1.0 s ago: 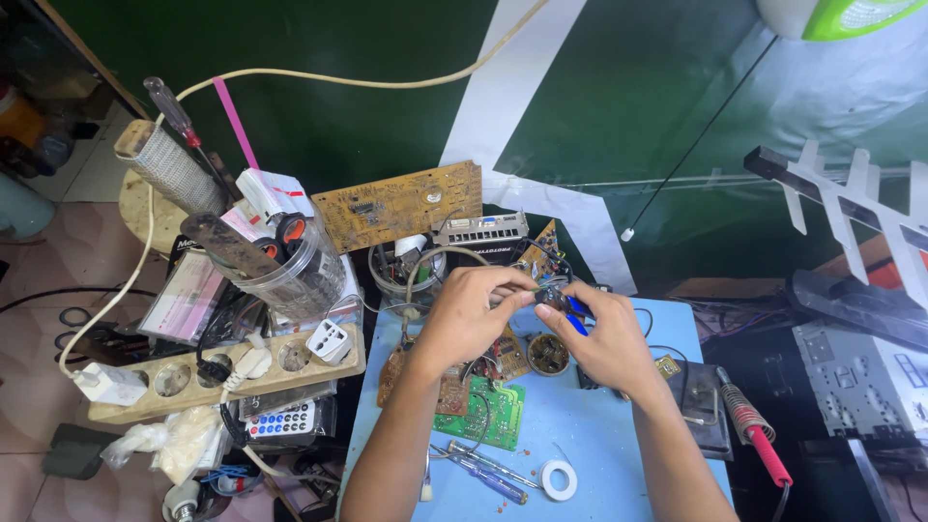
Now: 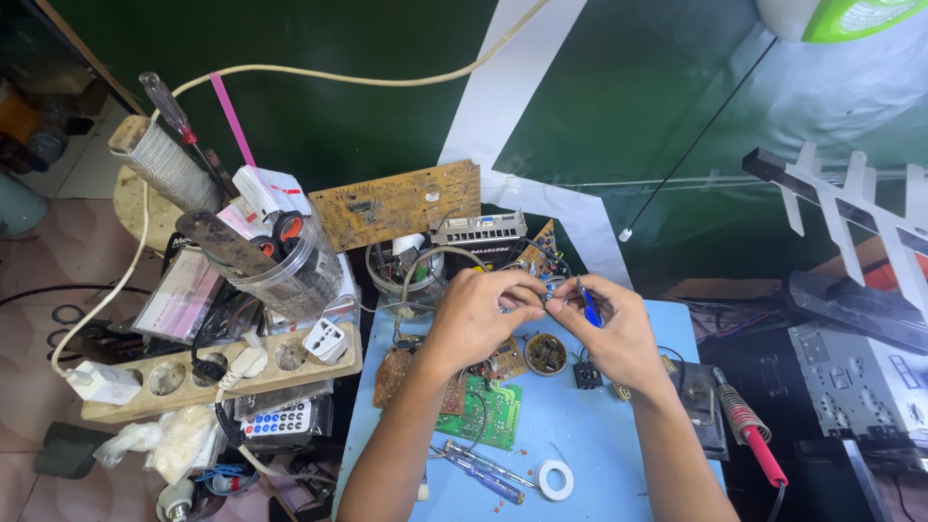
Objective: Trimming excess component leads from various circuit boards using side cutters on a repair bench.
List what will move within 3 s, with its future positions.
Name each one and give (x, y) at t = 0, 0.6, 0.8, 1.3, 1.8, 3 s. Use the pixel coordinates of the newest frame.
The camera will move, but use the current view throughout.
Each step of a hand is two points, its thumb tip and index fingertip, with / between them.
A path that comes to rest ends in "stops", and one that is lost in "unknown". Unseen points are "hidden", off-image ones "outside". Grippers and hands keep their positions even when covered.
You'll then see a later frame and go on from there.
blue-handled side cutters: (589, 306) (596, 308) (594, 312) (598, 301) (564, 315) (570, 314)
left hand: (536, 313)/(543, 295) (537, 310)/(545, 292) (535, 299)/(538, 283) (539, 297)/(550, 279) (511, 300)/(516, 280) (540, 297)/(540, 297)
right hand: (545, 305)/(553, 295) (550, 309)/(560, 302) (551, 305)/(562, 298) (555, 295)/(565, 277) (531, 317)/(533, 308) (536, 308)/(539, 311)

